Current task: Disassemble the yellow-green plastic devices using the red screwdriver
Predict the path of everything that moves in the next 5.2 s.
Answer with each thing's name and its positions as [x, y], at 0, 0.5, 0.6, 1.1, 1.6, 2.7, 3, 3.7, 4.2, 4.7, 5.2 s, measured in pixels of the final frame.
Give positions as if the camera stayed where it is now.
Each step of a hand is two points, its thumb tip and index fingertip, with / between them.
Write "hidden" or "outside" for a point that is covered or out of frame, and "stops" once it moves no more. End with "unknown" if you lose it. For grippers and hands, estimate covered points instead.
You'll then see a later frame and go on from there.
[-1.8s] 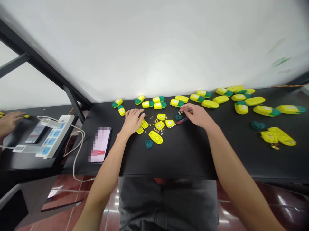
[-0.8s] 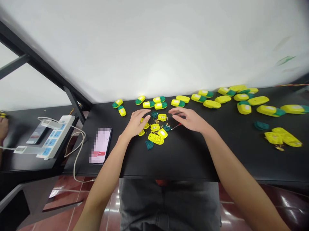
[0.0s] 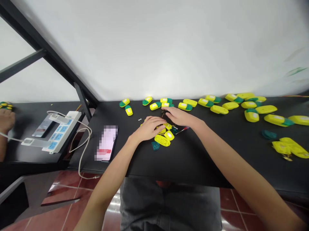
red screwdriver: [184, 130] [184, 130] [184, 130] [183, 130] [190, 130] [204, 115] stops
left hand: [165, 126]/[168, 125] [150, 113]/[152, 113] [148, 113]/[149, 116] [151, 114]/[153, 116] [147, 114]/[148, 116] [147, 112]/[149, 113] [149, 109]/[150, 111] unknown
right hand: [165, 114]/[158, 110] [176, 119]/[168, 115] [180, 118]/[174, 115] [178, 124]/[171, 121] [187, 132]/[182, 129] [175, 127]/[173, 126] [175, 126]/[173, 124] [175, 126]/[173, 124] [175, 126]/[172, 124] [175, 126]/[172, 124] [176, 125]/[174, 126]

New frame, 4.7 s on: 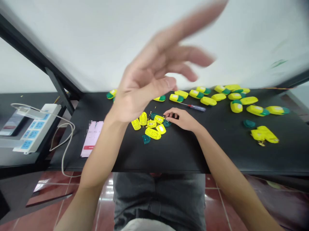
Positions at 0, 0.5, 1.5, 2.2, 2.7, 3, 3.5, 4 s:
yellow cover with white label: [161, 129] [161, 129] [161, 129] [161, 129] [161, 129] [161, 126] [176, 114] [180, 116]
upturned yellow cover: [152, 124] [152, 124] [152, 124] [152, 124] [152, 124] [152, 123] [150, 120] [146, 114]
left hand: [136, 70]/[156, 75] [163, 131]/[164, 125] [164, 115]/[163, 114] [137, 107]/[138, 106] [142, 106]/[143, 106] [154, 113]/[154, 115] [153, 120]/[154, 116] [150, 113]/[151, 112]
right hand: [166, 119]/[163, 117] [167, 118]/[165, 120] [165, 117]/[162, 118] [166, 127]/[164, 123] [160, 127]/[156, 124] [158, 132]/[152, 126] [170, 115]/[168, 111] [154, 131]/[152, 130]

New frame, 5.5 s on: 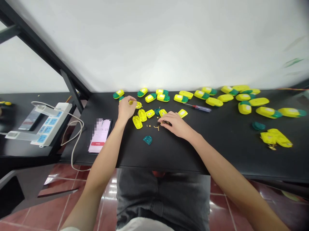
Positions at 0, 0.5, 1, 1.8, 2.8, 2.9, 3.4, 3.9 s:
dark green cap: [148, 140] [148, 140] [148, 140] [150, 128] stops
left hand: [133, 103]/[136, 102] [133, 105]/[136, 105] [160, 122]/[156, 124] [160, 123]/[161, 119] [163, 110]/[163, 111] [161, 110]/[160, 110] [155, 126]/[158, 126] [164, 123]/[163, 120]
right hand: [160, 124]/[157, 124] [166, 119]/[162, 119] [165, 123]/[162, 121] [168, 119]/[168, 112] [169, 116]/[170, 113] [167, 117]/[167, 115] [168, 119]/[165, 119] [165, 123]/[164, 124]

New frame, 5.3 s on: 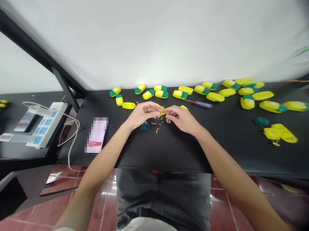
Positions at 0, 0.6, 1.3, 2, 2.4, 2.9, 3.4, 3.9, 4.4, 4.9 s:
left hand: [163, 114]/[161, 110] [165, 114]/[161, 112] [158, 106]/[161, 105] [164, 111]/[162, 109] [170, 122]/[171, 122] [172, 132]/[171, 135] [167, 130]/[167, 130] [168, 130]/[166, 131] stops
right hand: [166, 116]/[162, 114] [169, 112]/[169, 108] [170, 110]/[172, 107] [171, 111]/[173, 106] [177, 111]/[178, 106] [177, 117]/[178, 111] [171, 125]/[170, 122] [171, 127]/[170, 126] [167, 127]/[169, 127] [166, 127]/[169, 125]

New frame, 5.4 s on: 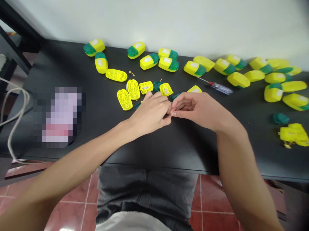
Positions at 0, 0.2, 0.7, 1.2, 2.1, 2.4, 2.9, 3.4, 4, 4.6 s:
right hand: [168, 116]/[173, 112] [168, 116]/[174, 111] [170, 117]/[174, 112] [170, 118]/[173, 112] [171, 118]/[170, 111] [170, 116]/[169, 110] [176, 108]/[174, 110] [173, 112]/[168, 115] [179, 107]/[178, 109] [178, 108]/[178, 110]

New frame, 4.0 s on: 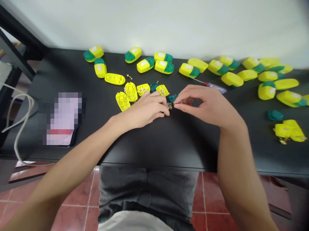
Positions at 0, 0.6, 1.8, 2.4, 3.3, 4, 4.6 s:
right hand: [174, 108]/[174, 109] [173, 108]/[173, 110] [171, 115]/[170, 117] [169, 116]/[170, 119] [169, 117]/[170, 121] [174, 115]/[171, 118] [170, 117]/[167, 122]

